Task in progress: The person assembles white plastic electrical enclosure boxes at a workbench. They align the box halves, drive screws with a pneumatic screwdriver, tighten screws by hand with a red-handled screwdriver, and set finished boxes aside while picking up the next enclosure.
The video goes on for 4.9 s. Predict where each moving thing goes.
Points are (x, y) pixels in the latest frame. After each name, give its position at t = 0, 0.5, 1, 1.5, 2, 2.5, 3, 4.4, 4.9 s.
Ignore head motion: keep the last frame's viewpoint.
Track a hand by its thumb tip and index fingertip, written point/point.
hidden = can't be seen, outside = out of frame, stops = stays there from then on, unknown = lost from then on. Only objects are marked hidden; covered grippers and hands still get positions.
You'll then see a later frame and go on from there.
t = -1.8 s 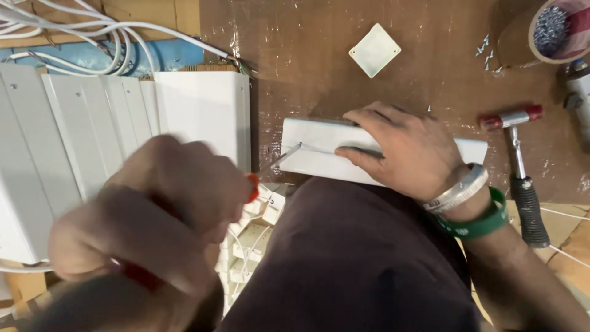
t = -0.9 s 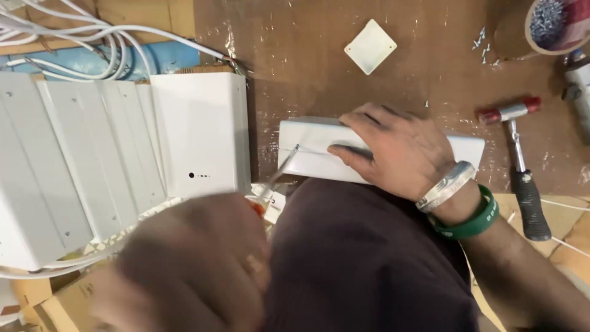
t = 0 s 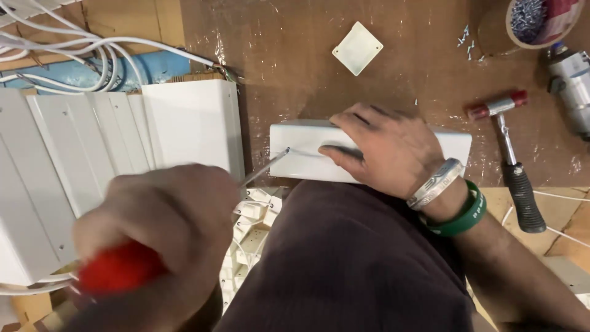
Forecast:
red-handled screwdriver: (198, 212) (248, 139) (406, 131) (500, 146) (551, 163) (588, 168) outside outside (537, 142)
white enclosure box with cord: (369, 153) (380, 157) (290, 178) (310, 147) (319, 139) (341, 136) (364, 141) (397, 148) (410, 148)
left hand: (125, 203)/(168, 210) (305, 135)/(274, 153) (283, 170)/(286, 122) (285, 149)/(283, 132) (284, 134)/(277, 128) (295, 138)/(291, 128) (304, 143)/(301, 132) (300, 140)/(295, 133) (300, 137)/(295, 130)
right hand: (325, 151)/(337, 119) (342, 157)/(345, 110) (345, 183)/(310, 140) (386, 181)/(378, 140) (447, 202)/(434, 143) (437, 186)/(495, 161) (463, 182)/(497, 161) (475, 178)/(508, 132) unknown

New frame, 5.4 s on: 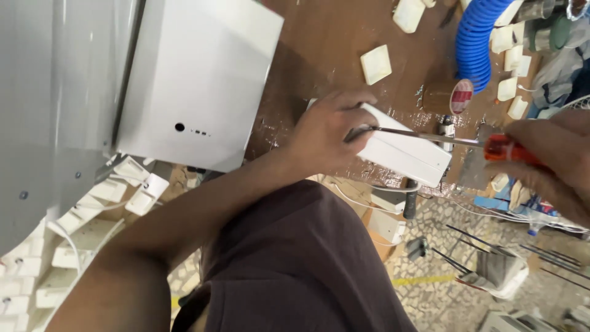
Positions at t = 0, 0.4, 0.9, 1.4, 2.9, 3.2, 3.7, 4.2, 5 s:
red-handled screwdriver: (498, 148) (477, 124) (517, 143) (466, 115) (526, 114) stops
silver pneumatic screwdriver: (447, 134) (447, 134) (447, 134) (444, 115) (390, 37) (382, 38) outside outside outside
blue coiled air hose: (475, 39) (475, 39) (475, 39) (475, 39) outside outside outside outside outside
white enclosure box with cord: (380, 140) (368, 136) (390, 119) stops
left hand: (370, 134)/(368, 125) (372, 136)/(374, 123) (320, 166)/(316, 148) (409, 59)/(410, 53) unknown
right hand: (505, 168)/(503, 123) (576, 152)/(548, 129) (527, 159)/(540, 158) (459, 121)/(471, 119) (388, 65)/(388, 56) (382, 49)/(395, 64) outside outside outside

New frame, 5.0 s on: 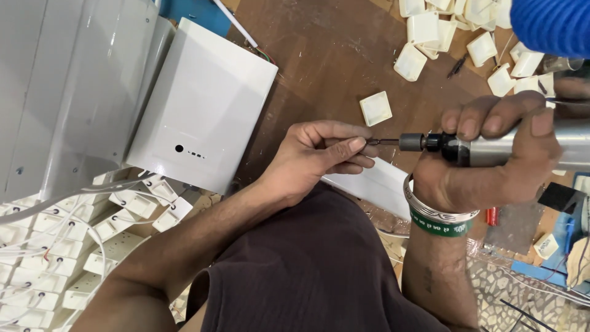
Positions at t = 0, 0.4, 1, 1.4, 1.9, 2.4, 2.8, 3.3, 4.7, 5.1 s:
silver pneumatic screwdriver: (512, 146) (495, 147) (485, 168) (465, 184) (474, 194) (459, 187) (460, 178) (448, 183) (457, 185) (453, 182)
blue coiled air hose: (553, 28) (537, 49) (530, 33) (502, 56) (503, 48) (475, 46) (478, 21) (449, 32) (459, 3) (461, 18)
white enclosure box with cord: (371, 182) (371, 182) (367, 172) (365, 172) (367, 176) (364, 172) (365, 172) stops
small metal screw: (368, 142) (356, 153) (350, 155) (348, 158) (348, 163) (346, 160) (345, 161) (343, 158) stops
left hand: (354, 142)/(368, 134) (353, 157)/(360, 134) (347, 168)/(359, 119) (348, 168)/(356, 120) (349, 174)/(356, 117) (347, 172)/(351, 117) (347, 173)/(350, 121) (344, 170)/(348, 116) (345, 166)/(346, 110) (346, 162)/(346, 110)
right hand: (537, 131)/(519, 125) (519, 129)/(504, 105) (443, 152)/(451, 131) (420, 169)/(431, 138) (425, 164)/(440, 148) (413, 164)/(421, 146) (414, 154)/(425, 136) (397, 155)/(412, 145) (408, 155)/(407, 157) (386, 154)/(422, 125)

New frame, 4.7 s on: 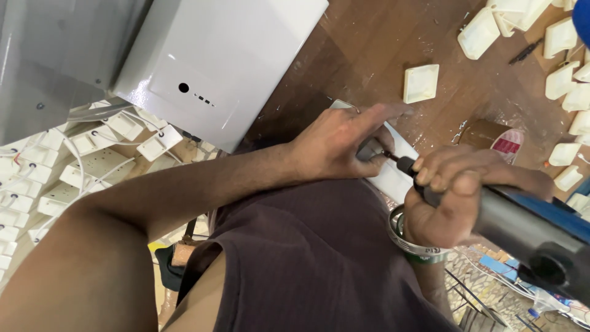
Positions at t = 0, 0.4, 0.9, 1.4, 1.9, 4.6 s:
red-handled screwdriver: (492, 228) (492, 228) (492, 228) (492, 228) (492, 228) outside
silver pneumatic screwdriver: (512, 223) (521, 223) (524, 215) (521, 211) (516, 214) (512, 227)
blue coiled air hose: (582, 20) (586, 44) outside outside outside outside
white enclosure box with cord: (396, 168) (400, 171) (401, 170) (400, 172) (398, 171) (427, 174)
left hand: (379, 163)/(410, 104) (383, 159)/(412, 105) (384, 159)/(412, 102) (383, 160)/(414, 104) (382, 158)/(412, 103) (375, 139)/(391, 122)
right hand: (467, 175)/(460, 175) (444, 169)/(509, 153) (489, 189)/(520, 150) (468, 169)/(532, 141) (459, 169)/(501, 157) outside

